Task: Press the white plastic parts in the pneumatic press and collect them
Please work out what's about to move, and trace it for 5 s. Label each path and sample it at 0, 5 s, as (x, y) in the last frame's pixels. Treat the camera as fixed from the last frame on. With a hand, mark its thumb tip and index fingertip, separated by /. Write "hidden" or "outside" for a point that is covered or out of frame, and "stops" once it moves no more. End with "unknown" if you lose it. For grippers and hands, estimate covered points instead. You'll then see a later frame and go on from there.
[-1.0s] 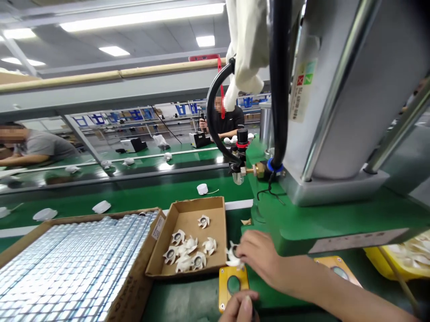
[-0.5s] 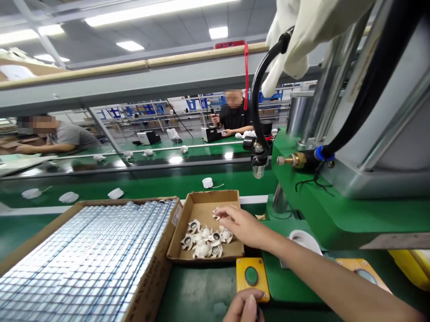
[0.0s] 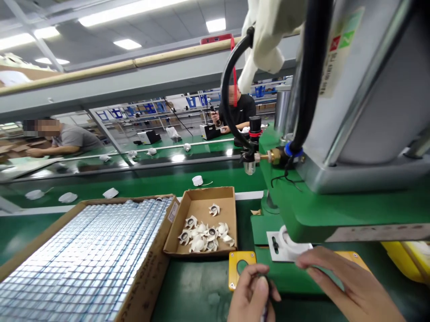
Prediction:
right hand: (307, 273)/(297, 263) (309, 235)/(288, 227)

